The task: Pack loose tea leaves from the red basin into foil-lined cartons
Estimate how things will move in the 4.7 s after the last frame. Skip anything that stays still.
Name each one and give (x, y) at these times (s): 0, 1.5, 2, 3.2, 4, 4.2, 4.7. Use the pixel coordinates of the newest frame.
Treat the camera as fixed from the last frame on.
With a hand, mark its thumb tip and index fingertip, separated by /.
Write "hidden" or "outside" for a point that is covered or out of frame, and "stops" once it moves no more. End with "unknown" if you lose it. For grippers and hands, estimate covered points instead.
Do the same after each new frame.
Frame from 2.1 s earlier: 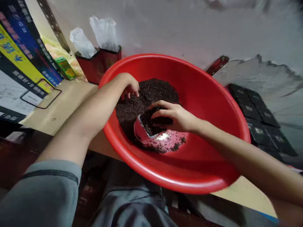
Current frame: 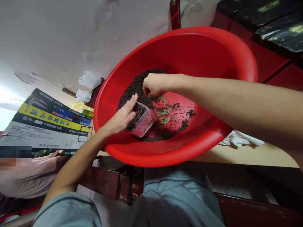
red rectangular tea tin: (142, 122) (141, 121) (139, 122) (133, 120) (132, 124) stops
translucent plastic liner bag: (142, 120) (140, 119) (139, 121) (131, 115) (128, 123) stops
handful of dark tea leaves: hidden hidden hidden hidden (145, 73) (129, 87) (122, 111)
left hand: (136, 114)/(139, 96) (134, 119)/(144, 118) (127, 117)/(140, 111) (120, 118)/(129, 112) (117, 101)/(122, 106) (113, 102)/(118, 106) (116, 104)/(120, 106)
right hand: (150, 97)/(148, 97) (152, 94)/(149, 94) (161, 91)/(161, 78) (151, 84)/(157, 81) (141, 66)/(143, 71) (119, 81)/(128, 85) (113, 103)/(121, 104)

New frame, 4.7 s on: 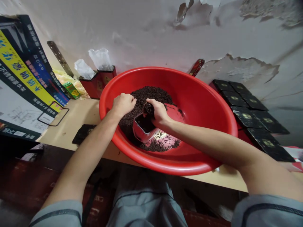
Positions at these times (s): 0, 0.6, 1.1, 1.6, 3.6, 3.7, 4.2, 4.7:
red rectangular tea tin: (144, 129) (144, 129) (144, 129) (144, 129) (154, 125) (158, 122) (154, 122) (150, 131)
translucent plastic liner bag: (144, 127) (144, 127) (144, 127) (144, 127) (157, 123) (161, 119) (158, 119) (164, 114)
handful of dark tea leaves: (148, 110) (158, 102) (157, 104) (156, 109) hidden hidden hidden hidden
left hand: (135, 99)/(133, 102) (138, 102)/(136, 105) (139, 102)/(137, 105) (139, 102)/(137, 106) (152, 131)/(149, 102) (154, 129)/(154, 103) (151, 96)/(144, 107) (152, 110)/(148, 106)
right hand: (146, 98)/(148, 103) (159, 86)/(156, 96) (159, 80)/(156, 98) (161, 81)/(154, 98) (160, 86)/(160, 94) unknown

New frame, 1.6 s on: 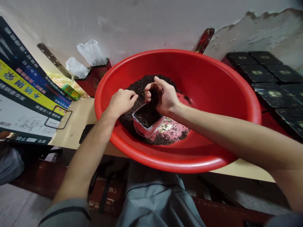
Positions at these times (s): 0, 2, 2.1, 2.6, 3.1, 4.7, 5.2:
red rectangular tea tin: (147, 122) (156, 119) (159, 114) (156, 115) (152, 126) stops
translucent plastic liner bag: (147, 119) (160, 116) (163, 112) (159, 112) (163, 107) (163, 108) (157, 116)
left hand: (136, 95)/(136, 100) (153, 125)/(147, 94) (155, 123)/(154, 94) (148, 87)/(144, 100) (150, 102)/(146, 98) (151, 110)/(147, 108) (150, 110)/(153, 112)
right hand: (155, 67)/(149, 89) (158, 73)/(160, 83) unknown

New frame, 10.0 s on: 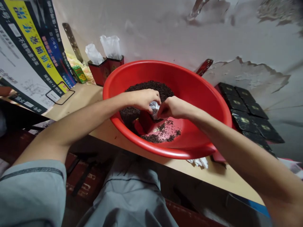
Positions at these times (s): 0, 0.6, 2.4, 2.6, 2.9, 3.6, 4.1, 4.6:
red rectangular tea tin: (148, 120) (150, 113) (163, 118) (165, 118) (165, 118) (159, 118) (200, 118) (240, 144)
black tin lid with gold emblem: (94, 113) (94, 113) (184, 106) (191, 107) (192, 108) (180, 109) hidden outside
left hand: (150, 113)/(159, 107) (150, 124)/(152, 124) (161, 115)/(176, 100) (163, 118)/(175, 101) (167, 121)/(175, 103) (161, 120)/(173, 100) (257, 140)/outside (235, 146)/(242, 113)

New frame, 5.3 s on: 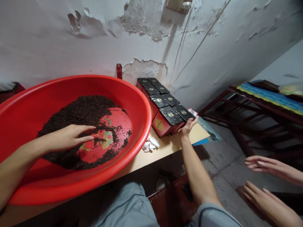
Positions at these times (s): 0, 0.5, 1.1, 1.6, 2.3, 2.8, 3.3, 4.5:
red rectangular tea tin: outside outside outside outside (79, 153) (82, 153) (86, 155) (95, 148)
translucent plastic liner bag: outside outside outside outside (66, 134) (71, 141) (78, 146) (88, 144)
left hand: (94, 135)/(96, 130) (83, 137)/(89, 124) outside outside (79, 158)/(74, 125) (53, 141)/(58, 138) (56, 161)/(70, 144) unknown
right hand: (174, 120)/(177, 111) (96, 113)/(90, 105) (57, 159)/(43, 148) (62, 157)/(45, 147) (61, 108)/(75, 112) (85, 126)/(96, 128) (103, 143)/(95, 135) (107, 159)/(110, 151)

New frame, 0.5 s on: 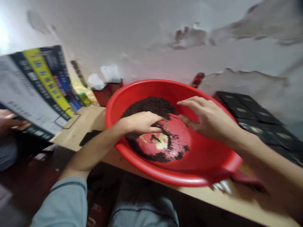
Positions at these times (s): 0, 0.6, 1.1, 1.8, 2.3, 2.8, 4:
red rectangular tea tin: (102, 95) (103, 96) (97, 87) (150, 140) (154, 143) (153, 144) (154, 142)
translucent plastic liner bag: (96, 82) (96, 83) (82, 68) (152, 123) (155, 130) (155, 135) (155, 136)
left hand: (159, 130)/(163, 121) (104, 96)/(88, 88) (95, 87)/(81, 74) (150, 144)/(153, 117) (143, 123)/(145, 122) (135, 137)/(143, 129) unknown
right hand: (182, 115)/(178, 106) (127, 133)/(121, 122) (128, 134)/(121, 121) (157, 102)/(160, 108) (161, 121)/(167, 126) (168, 143)/(160, 132) (159, 157)/(162, 151)

